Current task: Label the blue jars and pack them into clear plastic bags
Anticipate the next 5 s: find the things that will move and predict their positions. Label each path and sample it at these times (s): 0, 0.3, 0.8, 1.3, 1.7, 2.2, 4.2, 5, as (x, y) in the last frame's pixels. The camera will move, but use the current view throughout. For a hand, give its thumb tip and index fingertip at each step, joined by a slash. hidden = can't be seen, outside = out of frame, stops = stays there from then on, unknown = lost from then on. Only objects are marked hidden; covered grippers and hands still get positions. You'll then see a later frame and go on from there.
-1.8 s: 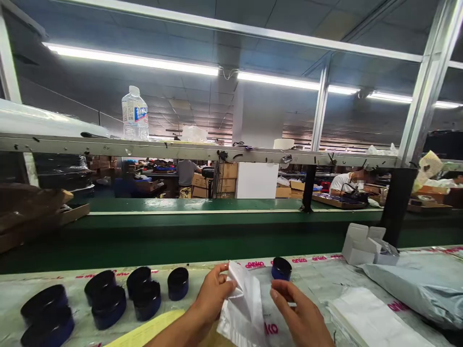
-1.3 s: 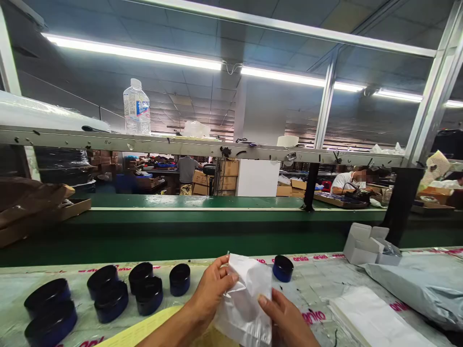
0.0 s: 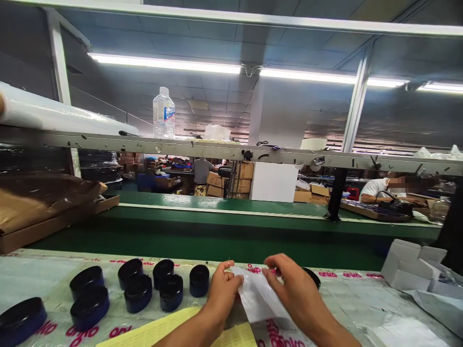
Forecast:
bunch of clear plastic bags: (257, 296) (251, 297) (250, 296) (252, 304) (253, 306) (250, 304) (263, 300) hidden
clear plastic bag: hidden hidden hidden hidden hidden hidden (219, 268) (226, 287)
left hand: (245, 277)/(236, 264) (240, 277)/(233, 267) (233, 294)/(226, 259) (232, 319)/(233, 269) (238, 306)/(238, 264) (244, 290)/(238, 266) (206, 261)/(202, 250) (219, 285)/(214, 263)
right hand: (265, 273)/(263, 272) (249, 326)/(247, 308) (252, 323)/(252, 328) (253, 312)/(261, 332) (255, 298)/(261, 308) (253, 284)/(248, 296) (273, 288)/(287, 279) (219, 276)/(222, 279)

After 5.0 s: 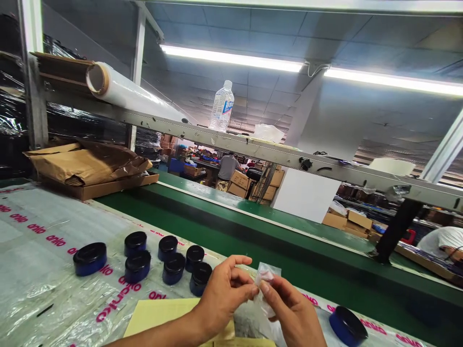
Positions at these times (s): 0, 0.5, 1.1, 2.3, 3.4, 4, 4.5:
clear plastic bag: (266, 294) (266, 294) (251, 294) (233, 257) (239, 271) (235, 277) (234, 288)
left hand: (260, 289)/(252, 264) (255, 287)/(251, 264) (241, 275)/(242, 255) (214, 263)/(228, 241) (212, 277)/(231, 254) (210, 280)/(235, 261) (211, 291)/(240, 268)
right hand: (262, 281)/(258, 282) (261, 276)/(259, 282) (260, 274)/(260, 273) (245, 269)/(239, 267) (249, 291)/(244, 293) (251, 297)/(242, 301) (245, 309)/(238, 309)

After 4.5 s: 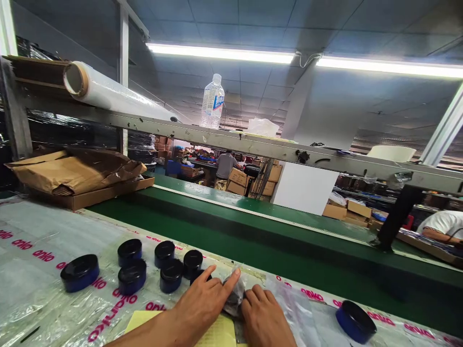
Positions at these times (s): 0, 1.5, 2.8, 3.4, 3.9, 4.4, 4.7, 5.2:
blue jar with black lid: (233, 300) (249, 293) (247, 285) (77, 232) (88, 248) stops
bunch of clear plastic bags: (293, 310) (293, 310) (293, 310) (284, 308) (278, 307) (285, 320) (289, 333) (295, 332)
clear plastic bag: (236, 292) (253, 285) (247, 275) (83, 225) (89, 244) stops
left hand: (211, 297)/(240, 271) (243, 300)/(258, 273) (241, 268)/(248, 243) (98, 211)/(96, 202) (115, 222)/(114, 208) (252, 324)/(262, 290) outside/(288, 296) (280, 339)/(278, 293)
right hand: (248, 312)/(241, 313) (262, 259)/(256, 256) (279, 322)/(276, 315) unknown

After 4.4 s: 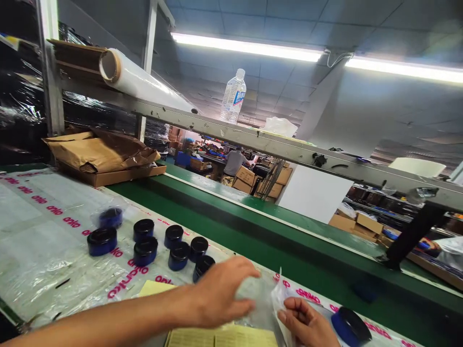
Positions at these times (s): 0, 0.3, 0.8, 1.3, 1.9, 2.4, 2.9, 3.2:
bunch of clear plastic bags: (282, 308) (284, 319) (289, 318) (285, 306) (296, 311) (264, 309) hidden hidden
clear plastic bag: hidden hidden hidden hidden hidden (265, 276) (233, 257) (226, 257)
left hand: (251, 306)/(264, 279) (277, 344)/(287, 289) (275, 324)/(277, 285) (281, 344)/(270, 274) (288, 301)/(282, 257) (271, 284)/(260, 252) (210, 263)/(229, 239) (209, 265)/(225, 237)
right hand: (279, 308)/(285, 309) (287, 310)/(288, 320) (302, 297)/(301, 289) (295, 276)/(295, 273) (297, 275)/(300, 268) (259, 260)/(264, 260) (242, 264)/(238, 256) (239, 250)/(236, 244)

